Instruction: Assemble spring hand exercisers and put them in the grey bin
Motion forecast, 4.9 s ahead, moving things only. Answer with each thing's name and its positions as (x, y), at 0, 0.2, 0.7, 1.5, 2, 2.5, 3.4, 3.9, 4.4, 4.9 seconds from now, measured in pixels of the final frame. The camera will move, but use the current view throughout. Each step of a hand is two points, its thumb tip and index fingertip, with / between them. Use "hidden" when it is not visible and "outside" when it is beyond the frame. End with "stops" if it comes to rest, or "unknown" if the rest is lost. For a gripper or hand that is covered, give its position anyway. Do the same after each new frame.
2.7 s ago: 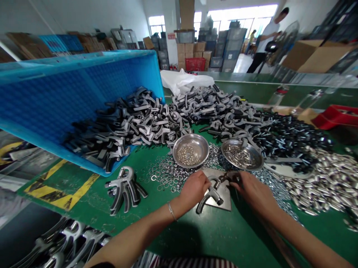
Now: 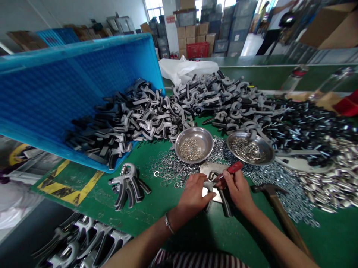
red-handled screwdriver: (229, 172) (223, 175) (230, 167) (233, 166) (248, 193) stops
left hand: (215, 195)/(210, 180) (214, 194)/(210, 181) (214, 194)/(209, 180) (214, 191)/(210, 180) (187, 150)/(187, 151) (188, 147)/(188, 149) (209, 183)/(209, 181) (207, 182)/(206, 183) (215, 184)/(213, 185) (208, 195)/(216, 185)
right hand: (225, 172)/(226, 175) (218, 176)/(219, 176) (227, 167)/(227, 168) (229, 169)/(223, 171) (226, 163)/(224, 163) (191, 153)/(191, 149) (229, 173)/(229, 175) (217, 183)/(216, 185) (225, 194)/(212, 186) (239, 201)/(223, 191)

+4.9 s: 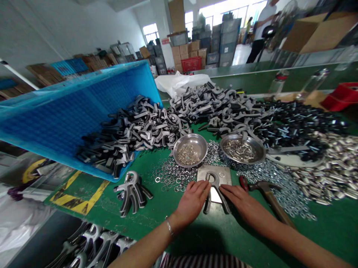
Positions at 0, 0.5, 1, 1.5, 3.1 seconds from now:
wooden-handled claw hammer: (277, 208) (279, 210) (259, 210) (251, 196) (246, 194)
left hand: (206, 196)/(212, 185) (203, 185)/(208, 179) (187, 154)/(188, 156) (190, 161)/(191, 160) (207, 175)/(207, 169)
right hand: (235, 199)/(219, 190) (279, 228)/(279, 213) (267, 226)/(262, 221) (239, 201)/(239, 203) (243, 195)/(240, 199)

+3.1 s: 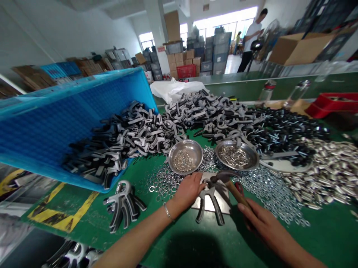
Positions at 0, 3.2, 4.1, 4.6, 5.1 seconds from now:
wooden-handled claw hammer: (242, 201) (236, 191) stops
grey and black spring hand exerciser: (209, 196) (124, 198) stops
silver coil spring: hidden hidden (245, 201) (240, 193) (237, 193)
left hand: (203, 182)/(202, 176) (214, 174)/(218, 176) (221, 168)/(223, 167) (215, 168)/(216, 168) (217, 182)/(220, 179)
right hand: (239, 203)/(236, 207) (285, 172)/(287, 176) (250, 199)/(245, 202) (245, 193)/(241, 191) (240, 193)/(237, 192)

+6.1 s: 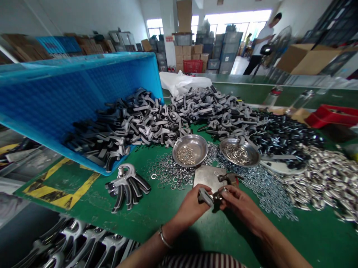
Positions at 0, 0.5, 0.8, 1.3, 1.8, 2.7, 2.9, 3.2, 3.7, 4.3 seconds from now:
grey and black exerciser handle with short slotted head: (205, 198) (204, 191) (207, 205) (200, 217) (193, 188) (205, 192) (204, 195) (203, 188) (211, 195) (209, 200)
silver coil spring: (216, 196) (213, 192) (208, 194) (199, 198) (189, 179) (199, 182) (197, 185) (194, 176) (202, 178) (200, 181)
black adjustment knob screw: hidden hidden hidden hidden hidden hidden hidden hidden (298, 161) (224, 199)
left hand: (211, 202)/(211, 192) (206, 195)/(204, 183) (213, 214)/(212, 200) (201, 201)/(204, 206) (198, 179)/(200, 185) (205, 184)/(208, 185) (206, 185)/(209, 186) (203, 177)/(206, 181) (213, 179)/(215, 187) (208, 183)/(214, 191)
right hand: (222, 191)/(219, 191) (216, 191)/(216, 189) (216, 196)/(215, 196) (213, 179)/(213, 183) (216, 177)/(213, 182) (213, 194)/(212, 193) (213, 202)/(207, 192) (256, 183)/(248, 177) (296, 166)/(295, 169) (228, 206)/(225, 198)

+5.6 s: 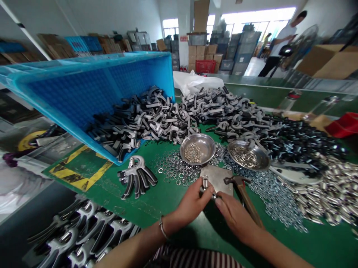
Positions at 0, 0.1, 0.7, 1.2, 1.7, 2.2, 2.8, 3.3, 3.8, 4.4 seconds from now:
wooden-handled claw hammer: (249, 206) (249, 206) (249, 206) (249, 206) (249, 206) (249, 206) (286, 210) (283, 227) (275, 213) (262, 197)
grey and black exerciser handle with short slotted head: (208, 196) (209, 200) (205, 203) (212, 203) (214, 202) (222, 206) (216, 184) (216, 184) (218, 185) (218, 187)
silver coil spring: (205, 182) (208, 193) (202, 187) (209, 194) (210, 187) (224, 187) hidden hidden (224, 178) hidden
black adjustment knob screw: (216, 197) (216, 202) (211, 203) (215, 205) (219, 202) (223, 203) (221, 192) stops
left hand: (213, 187)/(212, 190) (214, 193)/(213, 195) (209, 190)/(208, 194) (214, 193)/(215, 194) (215, 191)/(217, 194) (227, 190)/(226, 191) (240, 162)/(238, 163) (247, 156)/(246, 158) (218, 174)/(216, 177) (224, 181)/(222, 180)
right hand: (215, 199)/(216, 211) (217, 195)/(217, 220) (211, 204)/(210, 214) (218, 199)/(215, 220) (220, 204)/(218, 214) (230, 199)/(219, 219) (257, 208)/(253, 199) (271, 236)/(268, 230) (266, 211)/(261, 212) (259, 204)/(252, 190)

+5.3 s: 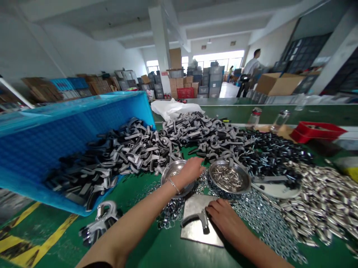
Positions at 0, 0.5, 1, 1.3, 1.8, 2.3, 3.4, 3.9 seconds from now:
grey and black exerciser handle with short slotted head: (199, 218) (204, 229) (214, 248) outside outside outside (204, 231) (204, 231)
grey and black exerciser handle with curved hook: hidden hidden (174, 212) (184, 265) (195, 255) (198, 257) (198, 217) (198, 217)
silver coil spring: hidden hidden hidden (208, 232) (205, 237) (204, 245) (210, 216) (210, 216)

